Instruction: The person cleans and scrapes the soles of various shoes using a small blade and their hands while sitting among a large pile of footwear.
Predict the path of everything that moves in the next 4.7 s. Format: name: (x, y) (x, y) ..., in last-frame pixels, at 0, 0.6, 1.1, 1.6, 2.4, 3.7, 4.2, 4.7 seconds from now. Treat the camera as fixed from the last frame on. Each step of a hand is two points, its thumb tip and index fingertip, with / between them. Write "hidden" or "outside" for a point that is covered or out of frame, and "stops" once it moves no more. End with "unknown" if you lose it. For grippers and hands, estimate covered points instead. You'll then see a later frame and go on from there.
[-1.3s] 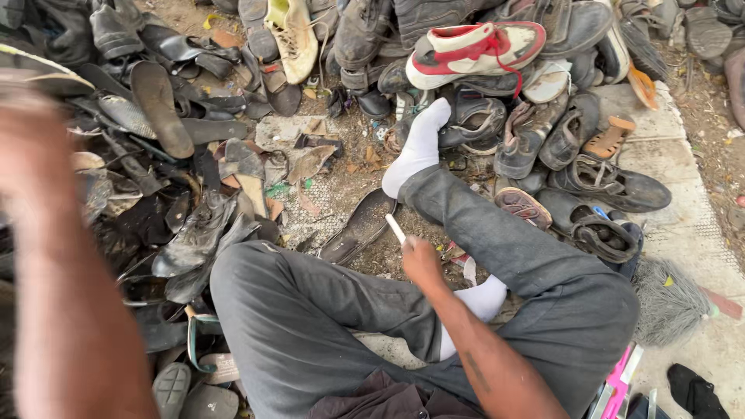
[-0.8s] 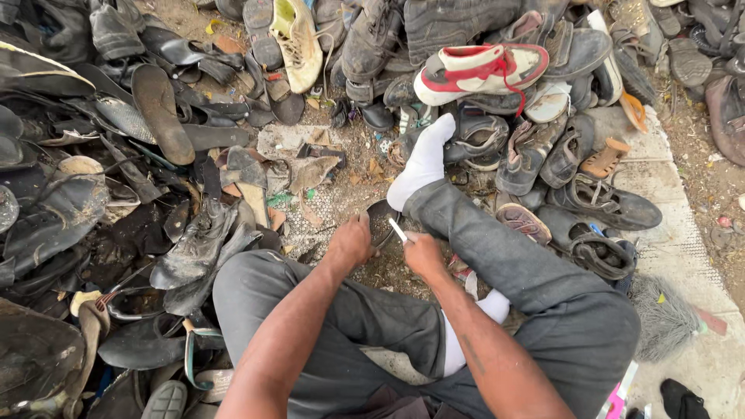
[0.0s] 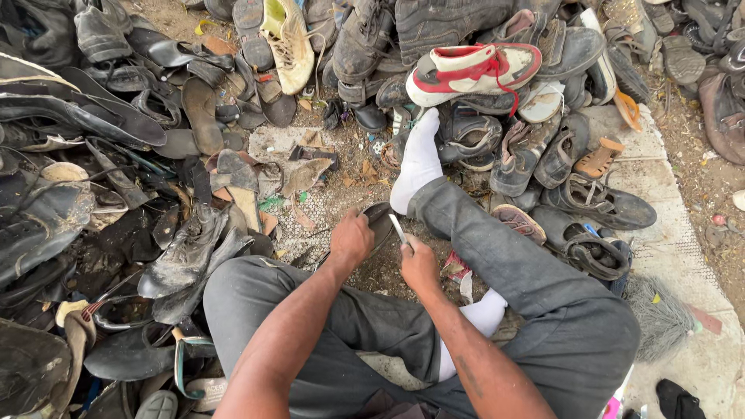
small knife blade: (398, 230) (399, 241) (406, 233) (399, 243) hidden (431, 236) hidden hidden
dark brown shoe sole: (368, 230) (367, 232) (371, 230) (373, 231) (321, 233) (359, 252) (414, 269) hidden
left hand: (367, 229)/(362, 230) (364, 236)/(359, 236) (361, 244)/(364, 237) (368, 231)/(378, 209) (217, 204)/(217, 197) (327, 266)/(341, 226) (363, 271)/(367, 226) (349, 239)/(338, 218)
right hand: (402, 243)/(401, 233) (398, 248)/(398, 233) (410, 245)/(411, 232) (400, 250)/(397, 236) (395, 265)/(392, 247) (426, 242)/(418, 251) (487, 246)/(485, 248) (527, 227)/(534, 217)

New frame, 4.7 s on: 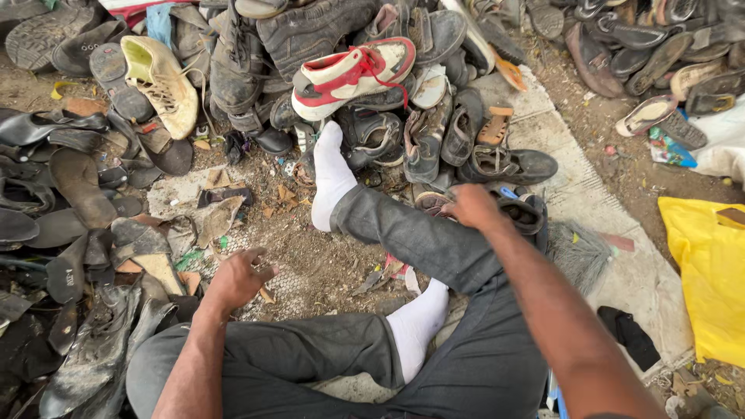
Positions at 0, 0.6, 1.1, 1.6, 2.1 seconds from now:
small knife blade: hidden hidden (348, 254) (334, 263) (327, 256)
small pinkish shoe with tan rim: (435, 204) (387, 210) (319, 267) (304, 270) (303, 268)
left hand: (276, 269)/(261, 250) (301, 255)/(280, 230) (330, 266)/(316, 245) (306, 258)/(302, 258) (302, 256)/(301, 252)
right hand: (449, 205)/(452, 194) (390, 223)/(408, 218) (328, 281)/(333, 272) (342, 271)/(340, 273) (336, 268)/(332, 257)

